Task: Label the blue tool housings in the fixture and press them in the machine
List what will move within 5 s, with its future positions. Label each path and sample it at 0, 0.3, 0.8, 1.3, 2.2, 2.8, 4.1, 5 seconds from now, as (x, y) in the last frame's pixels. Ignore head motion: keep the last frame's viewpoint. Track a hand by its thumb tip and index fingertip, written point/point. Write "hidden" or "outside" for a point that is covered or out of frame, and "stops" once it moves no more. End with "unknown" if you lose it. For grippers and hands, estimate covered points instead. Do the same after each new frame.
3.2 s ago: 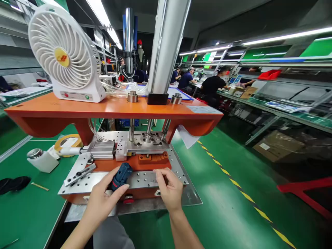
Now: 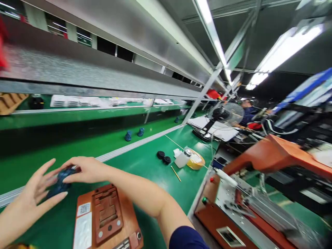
blue tool housing: (62, 181) (89, 184) (96, 201) (95, 233) outside (92, 246) (107, 205) (107, 205)
black round cap: hidden hidden (153, 152) (115, 226) (115, 240) (113, 237) hidden hidden
black tweezers: (156, 190) (156, 190) (156, 190) (156, 190) (156, 190) (156, 190) (156, 190) (154, 175)
clear hinged fixture lid: hidden hidden outside outside outside outside outside (112, 231)
left hand: (74, 191)/(66, 164) (97, 185)/(91, 169) (85, 198)/(87, 190) (86, 224)/(88, 214) (85, 237)/(87, 225) (83, 229)/(86, 232) outside outside
right hand: (98, 157)/(100, 151) (143, 150)/(145, 146) (149, 156)/(149, 151) (107, 246)/(109, 214) outside/(109, 231) outside/(103, 224) (125, 200)/(121, 183) (154, 182)/(150, 177)

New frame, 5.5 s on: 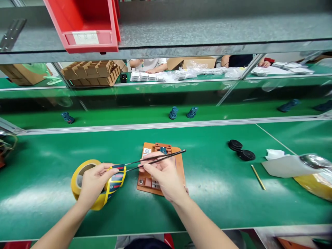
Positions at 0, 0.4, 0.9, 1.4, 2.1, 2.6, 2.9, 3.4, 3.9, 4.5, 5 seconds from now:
blue tool housing: (163, 151) (163, 151) (163, 151) (163, 151) (163, 151) (163, 151) (163, 151) (163, 151) (163, 151) (163, 156) (174, 159)
black tweezers: (156, 158) (140, 156) (188, 143) (190, 143) (187, 146) (186, 145) (193, 142) (204, 163) (211, 169) stops
yellow label roll with loose strip: (97, 183) (94, 185) (97, 174) (111, 170) stops
clear hinged fixture lid: (166, 171) (166, 171) (166, 171) (166, 171) (166, 171) (166, 171) (166, 171) (170, 188) (167, 209) stops
left hand: (118, 168)/(116, 167) (116, 171)/(115, 171) (129, 158)/(122, 146) (164, 192)/(169, 179) (164, 189)/(169, 177) (163, 189)/(169, 168) (171, 191)/(172, 166) (162, 192)/(170, 185) (161, 212)/(170, 201) (162, 148)/(161, 141) (177, 150)/(175, 143)
right hand: (145, 163)/(144, 157) (130, 161)/(133, 158) (177, 146)/(178, 147) (178, 147)/(179, 148) (178, 149)/(179, 149) (177, 149)/(178, 149) (186, 143)/(186, 143) (204, 168)/(204, 158) (171, 166)/(163, 161) (160, 166)/(167, 157) (184, 158)/(179, 165)

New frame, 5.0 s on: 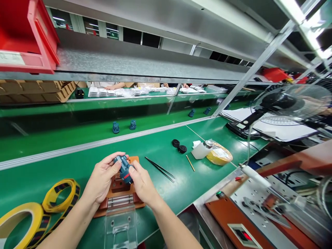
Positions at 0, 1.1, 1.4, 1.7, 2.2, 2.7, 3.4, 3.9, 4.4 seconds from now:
blue tool housing: (124, 169) (144, 176) (155, 182) (154, 183) (154, 183) (154, 183) (154, 183) (154, 183) hidden
blue tool housing: (116, 127) (116, 127) (116, 127) (115, 127) (154, 135) (152, 138) stops
blue tool housing: (133, 125) (133, 125) (133, 125) (133, 125) (133, 125) (133, 122) (155, 150) (153, 164) (153, 173)
black round cap: hidden hidden hidden (184, 140) (177, 140) (174, 137) (170, 155) (175, 172) (172, 180)
left hand: (123, 160)/(124, 154) (139, 172)/(140, 158) (121, 130)/(117, 123) (117, 124)/(114, 123) (155, 139)/(155, 132) (134, 119)/(133, 118) (146, 145)/(146, 143) (142, 156)/(145, 151) (144, 154)/(142, 160)
right hand: (129, 166)/(128, 174) (144, 185)/(143, 169) (153, 188)/(156, 176) (173, 182)/(171, 173) (175, 141)/(177, 140) (171, 140)/(173, 134) (158, 161)/(162, 146) (161, 177)/(163, 158) (158, 177)/(159, 163)

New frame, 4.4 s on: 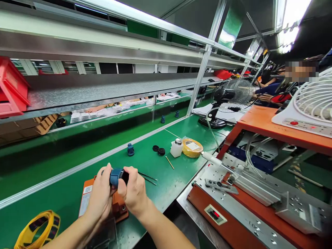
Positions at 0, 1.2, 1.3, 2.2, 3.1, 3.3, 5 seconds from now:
blue tool housing: hidden hidden hidden (154, 175) outside outside outside
blue tool housing: (130, 149) (141, 153) (142, 153) (132, 148) (132, 148) (132, 148) hidden
blue tool housing: (115, 177) (134, 151) (134, 151) (135, 154) (135, 154) (135, 154) hidden
left hand: (109, 164)/(112, 170) (139, 154)/(138, 150) (139, 154)/(137, 149) (155, 181)/(154, 170) outside outside (245, 180)/(224, 164)
right hand: (120, 179)/(123, 168) (139, 156)/(141, 147) (142, 159)/(143, 146) (156, 172)/(161, 174) outside outside unknown

